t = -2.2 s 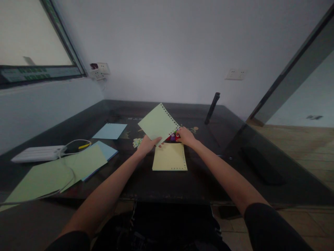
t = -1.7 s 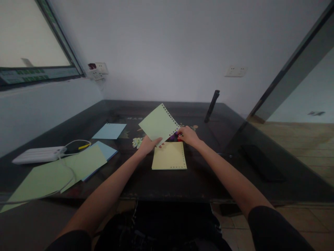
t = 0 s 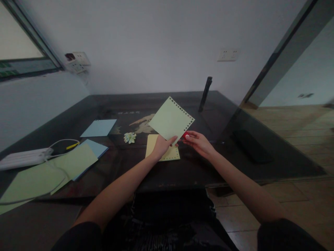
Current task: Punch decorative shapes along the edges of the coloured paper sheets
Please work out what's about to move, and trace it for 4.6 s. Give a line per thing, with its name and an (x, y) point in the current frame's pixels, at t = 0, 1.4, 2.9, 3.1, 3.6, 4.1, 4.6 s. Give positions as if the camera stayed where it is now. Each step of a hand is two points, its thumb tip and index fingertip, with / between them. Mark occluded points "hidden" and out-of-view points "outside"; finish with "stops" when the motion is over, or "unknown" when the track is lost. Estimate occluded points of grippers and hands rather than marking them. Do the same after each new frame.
left hand: (176, 136)/(176, 136) (178, 139)/(177, 135) (179, 139)/(179, 135) (179, 139)/(178, 135) (179, 139)/(179, 136) (180, 140)/(181, 139) (180, 140)/(181, 141)

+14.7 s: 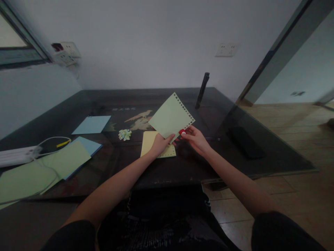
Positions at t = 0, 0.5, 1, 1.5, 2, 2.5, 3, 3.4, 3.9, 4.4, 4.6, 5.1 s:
light green paper sheet with punched edges: (172, 117) (167, 115) (158, 110) (158, 109) (157, 107) (158, 107) (157, 106) (157, 106) (157, 107) (159, 108) stops
small red craft punch: (182, 132) (185, 130) (189, 126) (188, 116) stops
left hand: (174, 135)/(176, 138) (172, 132)/(175, 136) (166, 127)/(168, 130) (164, 125)/(165, 130) (162, 124)/(165, 128) (163, 124)/(165, 130) (163, 123)/(165, 128) (163, 124)/(164, 129) (163, 124)/(165, 129) stops
right hand: (182, 135)/(183, 129) (185, 131)/(185, 125) (190, 126)/(189, 123) (188, 119)/(190, 115) (184, 120)/(184, 117) (186, 118)/(187, 114) unknown

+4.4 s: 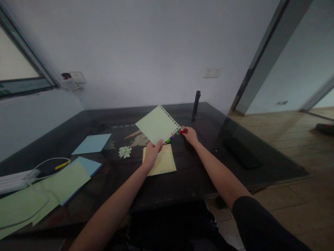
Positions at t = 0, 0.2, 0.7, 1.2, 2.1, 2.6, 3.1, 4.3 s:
light green paper sheet with punched edges: (158, 125) (159, 125) (160, 125) (161, 125) (167, 128) (167, 129) (168, 129) (173, 140)
left hand: (162, 140)/(165, 144) (163, 140)/(165, 145) (164, 140)/(166, 145) (165, 141)/(166, 145) (170, 145)/(171, 150) (170, 146)/(171, 150) (170, 146)/(171, 149) (171, 147)/(172, 145)
right hand: (183, 134)/(183, 130) (183, 134)/(182, 130) (182, 133)/(181, 130) (179, 135)/(178, 133) (175, 145)/(177, 145) stops

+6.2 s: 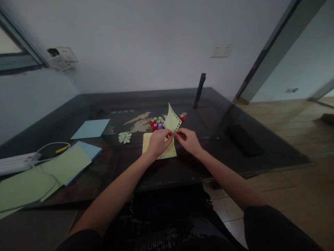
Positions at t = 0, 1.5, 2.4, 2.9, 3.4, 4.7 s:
light green paper sheet with punched edges: (172, 121) (172, 121) (179, 120) (192, 120) (193, 120) (171, 116)
left hand: (171, 137)/(172, 137) (172, 137)/(173, 138) (172, 137)/(172, 138) (175, 141)/(176, 142) (177, 142)/(180, 140) (164, 125)/(164, 124)
right hand: (176, 135)/(176, 137) (175, 135)/(178, 137) (182, 126)/(185, 130) (194, 117)/(195, 121) (194, 118)/(195, 121) (186, 123)/(184, 124)

